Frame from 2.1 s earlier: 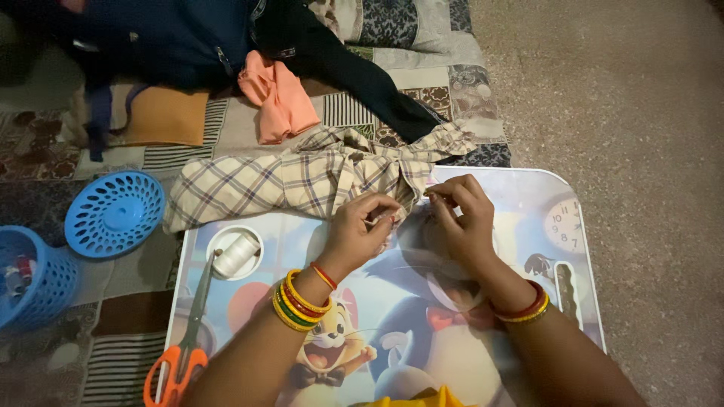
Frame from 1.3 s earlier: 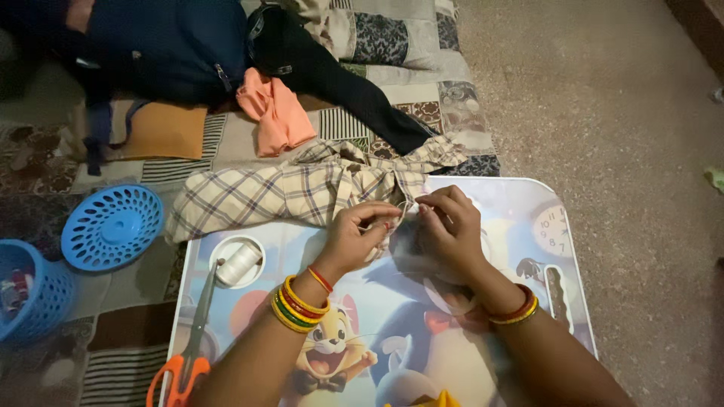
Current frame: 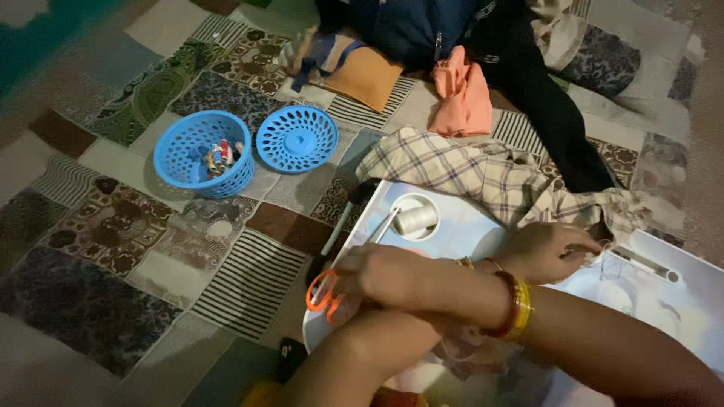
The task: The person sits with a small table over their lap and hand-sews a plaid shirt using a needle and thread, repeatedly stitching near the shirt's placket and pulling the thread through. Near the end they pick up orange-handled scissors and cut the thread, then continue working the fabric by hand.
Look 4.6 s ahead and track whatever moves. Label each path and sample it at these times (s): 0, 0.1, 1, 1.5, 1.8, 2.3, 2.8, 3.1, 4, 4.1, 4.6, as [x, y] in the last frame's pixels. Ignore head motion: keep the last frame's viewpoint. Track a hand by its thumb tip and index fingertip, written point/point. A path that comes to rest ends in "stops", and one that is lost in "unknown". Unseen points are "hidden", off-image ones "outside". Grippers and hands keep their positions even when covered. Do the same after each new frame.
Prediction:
orange-handled scissors: [346, 271] [342, 276] [458, 284] [460, 262] [460, 259] [499, 251] [484, 252] [466, 253] [460, 254] stops
cream plaid shirt: [498, 181] [494, 181] [350, 188] [312, 191] [310, 193] [321, 191] stops
left hand: [584, 259]/[596, 252] [581, 257]/[593, 251] [420, 219]/[428, 209] [367, 218]/[376, 204] [366, 219]/[378, 207] [385, 220]/[390, 205] [392, 224]/[396, 207] [393, 227]/[399, 208] [396, 233]/[404, 214] stops
right hand: [359, 304]/[337, 295] [346, 296]/[327, 285] [466, 298]/[432, 287] [475, 294]/[462, 268] [471, 301]/[472, 274] [495, 301]/[514, 262] [508, 288]/[502, 255] [493, 285]/[485, 255] [489, 280]/[479, 248] [490, 279]/[479, 247] [484, 278]/[476, 247]

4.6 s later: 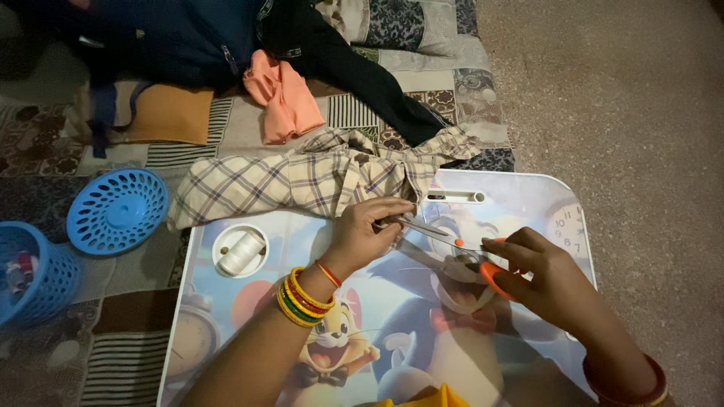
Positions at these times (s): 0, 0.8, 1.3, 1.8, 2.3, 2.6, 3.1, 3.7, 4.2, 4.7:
orange-handled scissors: [463, 246] [462, 247] [478, 276] [440, 291] [452, 294] stops
needle with white thread: hidden [421, 217] [423, 223] [424, 220] [406, 210] [402, 209] hidden hidden hidden hidden
left hand: [397, 226]/[409, 206] [399, 226]/[409, 205] [402, 228]/[410, 204] [398, 221]/[404, 206] [393, 219]/[398, 208] [392, 216]/[394, 207] [388, 215]/[392, 209] [377, 198]/[383, 199] [382, 214]/[389, 206] [391, 214]/[392, 213]
right hand: [488, 274]/[481, 242] [495, 276]/[485, 247] [518, 302]/[496, 270] [466, 291]/[446, 267] [409, 214]/[409, 208] [412, 213]/[407, 205] [415, 210]/[411, 200] [401, 219]/[398, 209] [413, 223]/[408, 206] [412, 222]/[410, 210]

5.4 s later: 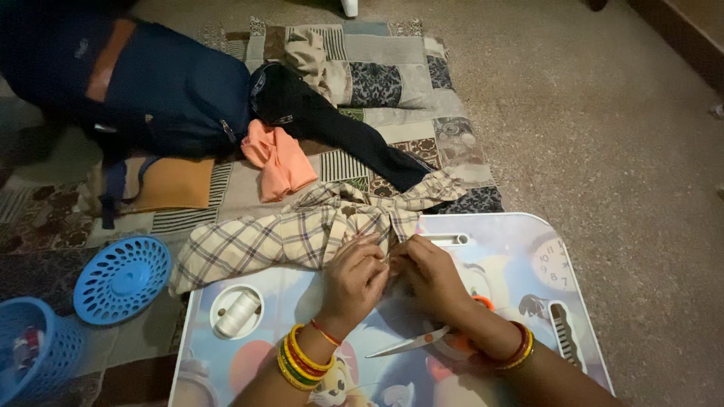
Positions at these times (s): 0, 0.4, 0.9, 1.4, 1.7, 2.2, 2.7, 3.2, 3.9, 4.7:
needle with white thread: hidden hidden hidden [396, 251] [397, 251] [392, 256] [390, 258] [390, 256] [389, 263] [389, 264]
left hand: [384, 263]/[379, 268] [386, 267]/[382, 268] [382, 265]/[377, 263] [382, 264]/[376, 256] [384, 263]/[376, 256] [369, 258]/[374, 252] [371, 259]/[372, 251] [368, 256]/[369, 249] [373, 259]/[380, 262] [372, 259]/[380, 256]
right hand: [398, 263]/[396, 255] [398, 264]/[397, 257] [399, 263]/[397, 259] [408, 249]/[410, 245] [411, 247]/[412, 243] [410, 260]/[406, 253] [412, 267]/[406, 258] [415, 268]/[408, 257] [402, 267]/[402, 261] [395, 269]/[396, 263]

